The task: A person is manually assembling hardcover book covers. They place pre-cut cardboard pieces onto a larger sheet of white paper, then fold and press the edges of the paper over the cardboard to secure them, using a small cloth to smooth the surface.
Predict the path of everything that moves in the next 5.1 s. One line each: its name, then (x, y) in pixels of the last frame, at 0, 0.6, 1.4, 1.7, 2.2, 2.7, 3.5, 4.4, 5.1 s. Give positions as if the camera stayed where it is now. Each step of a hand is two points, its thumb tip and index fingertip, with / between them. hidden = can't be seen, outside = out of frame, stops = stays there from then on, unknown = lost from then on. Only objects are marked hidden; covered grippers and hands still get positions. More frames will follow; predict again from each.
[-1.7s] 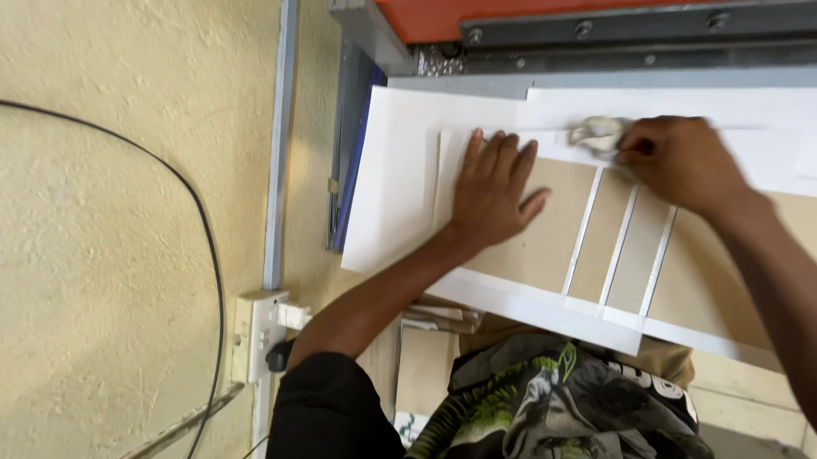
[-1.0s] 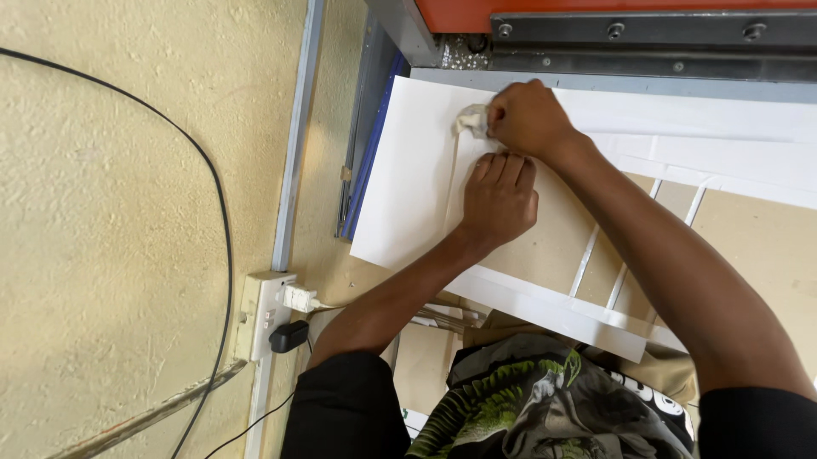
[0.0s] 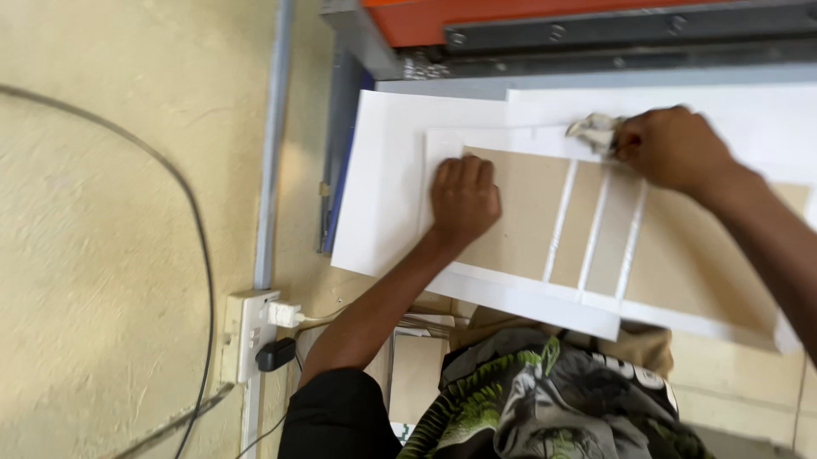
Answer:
crumpled gray-white cloth: (597, 133) outside stops
cardboard and white paper book cover: (606, 233) (608, 230) (605, 244) (599, 249) (603, 259) (601, 243) (584, 236) (584, 238) (575, 243)
left hand: (482, 189)/(485, 182) (508, 176)/(500, 171) outside/(806, 215) (811, 207)/(807, 219) outside outside/(786, 165) (792, 169)/(770, 182) (787, 165)/(768, 181) (759, 145)/(773, 153)
right hand: (633, 158)/(620, 162) (804, 181)/(797, 187) outside outside outside outside/(801, 369) (756, 342)/(736, 353) (758, 341)/(744, 347) (768, 337)/(735, 329)

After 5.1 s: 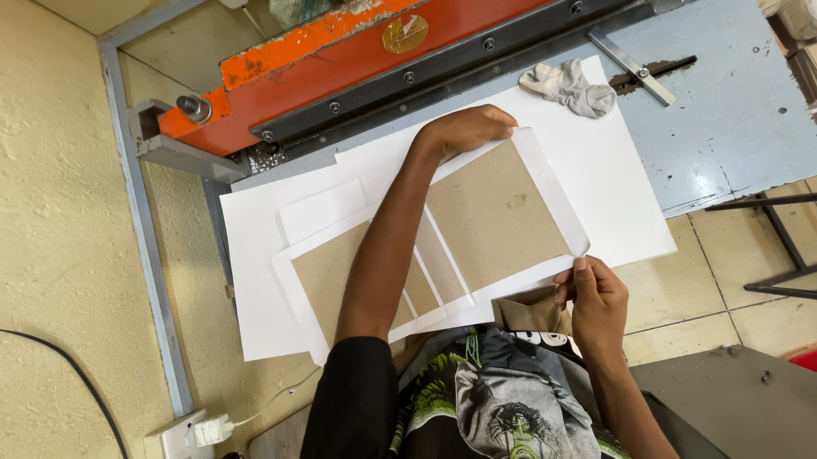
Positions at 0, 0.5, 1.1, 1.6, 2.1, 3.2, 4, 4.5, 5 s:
crumpled gray-white cloth: (568, 88) (568, 88) (568, 88) (568, 88) (533, 98) (502, 170) (485, 149) (466, 139) (450, 144)
cardboard and white paper book cover: (428, 255) (401, 255) (389, 279) (388, 253) stops
left hand: (507, 135)/(525, 135) (453, 169)/(481, 133) (448, 169)/(452, 155) (492, 218)/(506, 206) (481, 225)/(511, 211) (474, 204)/(474, 169) (459, 205)/(450, 159) (445, 175)/(424, 147) (438, 143)/(436, 152)
right hand: (586, 268)/(565, 272) (548, 246)/(536, 242) (509, 249)/(525, 226) (507, 257)/(507, 226) (560, 144)/(555, 154) (521, 214)/(519, 213) (501, 192)/(504, 197) (493, 184)/(496, 192) (471, 178)/(468, 176)

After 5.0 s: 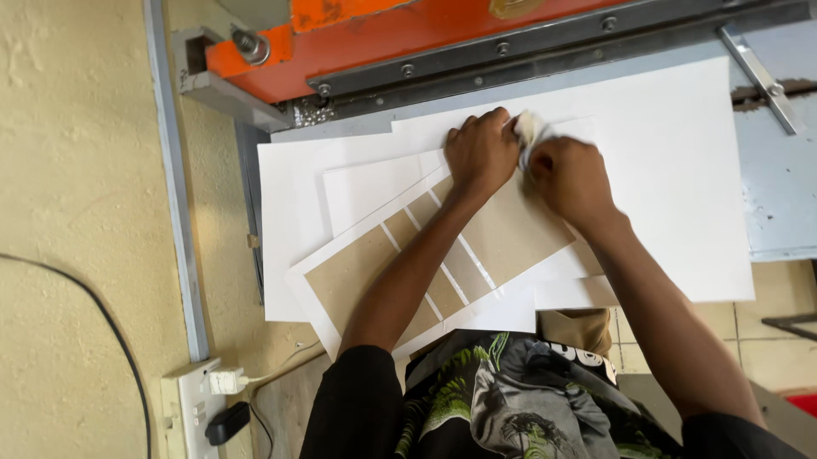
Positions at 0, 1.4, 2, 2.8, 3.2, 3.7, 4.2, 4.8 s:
crumpled gray-white cloth: (531, 135) (600, 218) (652, 224) stops
cardboard and white paper book cover: (434, 242) (438, 247) (443, 259) (433, 274) (500, 316) (483, 311) stops
left hand: (514, 130)/(508, 138) (526, 119)/(499, 143) (473, 184)/(463, 147) (337, 354)/(346, 375) (385, 318)/(401, 317) (343, 303)/(359, 325) (353, 302)/(372, 322) (358, 311)/(381, 271)
right hand: (541, 176)/(537, 172) (630, 264)/(620, 271) (591, 247)/(590, 283) (597, 299)/(600, 293) (509, 164)/(503, 171) (474, 152)/(500, 188) (470, 153)/(515, 198) (475, 142)/(516, 184)

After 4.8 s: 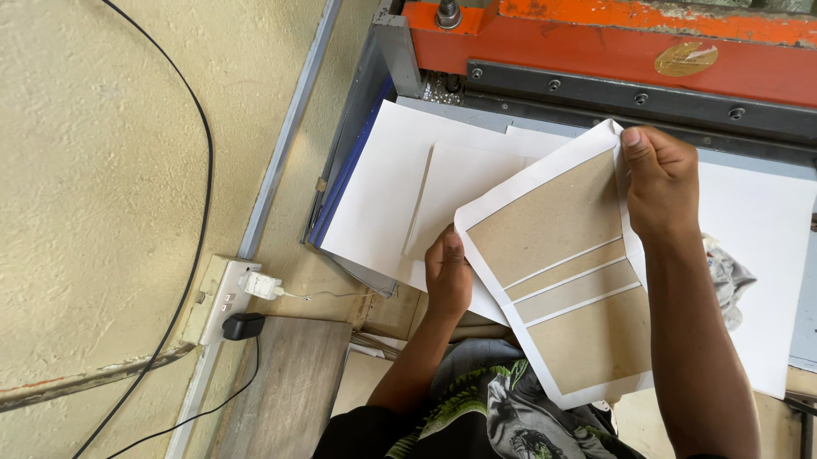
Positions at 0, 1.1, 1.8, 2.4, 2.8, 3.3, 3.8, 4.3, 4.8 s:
cardboard and white paper book cover: (567, 278) (560, 278) (557, 280) (578, 300) (582, 303) (562, 313) (553, 315) (550, 323) (546, 319)
left hand: (457, 244)/(481, 223) (441, 220)/(431, 251) (455, 235)/(476, 209) (485, 231)/(527, 187) (497, 192)/(540, 180) (495, 180)/(534, 173) (487, 189)/(522, 180) (506, 202)/(526, 182) (455, 267)/(478, 258)
right hand: (630, 133)/(645, 183) (605, 132)/(639, 171) (589, 152)/(579, 155) (574, 167)/(565, 183) (568, 180)/(561, 198) (522, 187)/(516, 207) (510, 197)/(496, 207) (524, 209)/(499, 199) (508, 212)/(500, 228)

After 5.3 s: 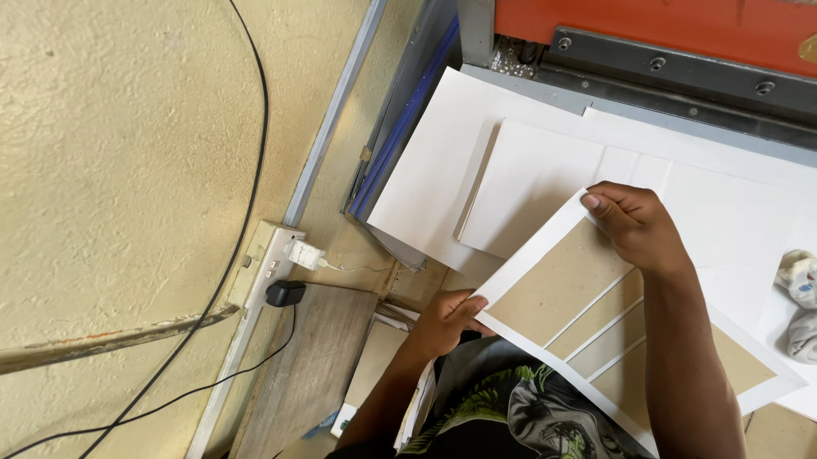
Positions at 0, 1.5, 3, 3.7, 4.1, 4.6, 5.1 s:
crumpled gray-white cloth: (800, 303) (803, 296) (690, 167) (654, 164) (550, 195) (686, 219) outside
cardboard and white paper book cover: (613, 334) (683, 328) (663, 313) (676, 308) (691, 305) (683, 319) (690, 318)
left hand: (485, 308)/(501, 311) (558, 260)/(538, 282) (582, 318)/(575, 233) (584, 299)/(571, 243) (581, 293)/(567, 254) (583, 299)/(568, 258) (570, 304)/(568, 260)
right hand: (588, 201)/(608, 231) (805, 304)/outside (705, 204)/(685, 191) (648, 194)/(641, 187) (555, 228)/(551, 230) (690, 226)/(688, 205) outside/(797, 453)

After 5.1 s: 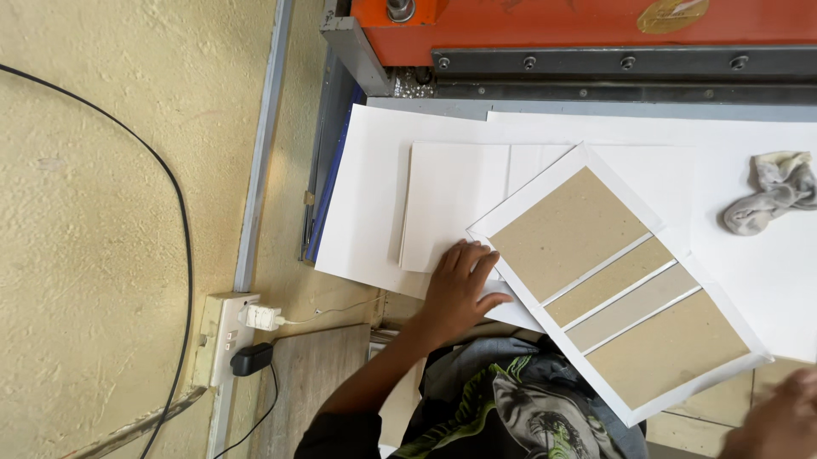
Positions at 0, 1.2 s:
cardboard and white paper book cover: (619, 291) (625, 211)
left hand: (513, 302)/(498, 262) (438, 228)/(458, 204)
right hand: (754, 396)/(769, 384) outside/(807, 291)

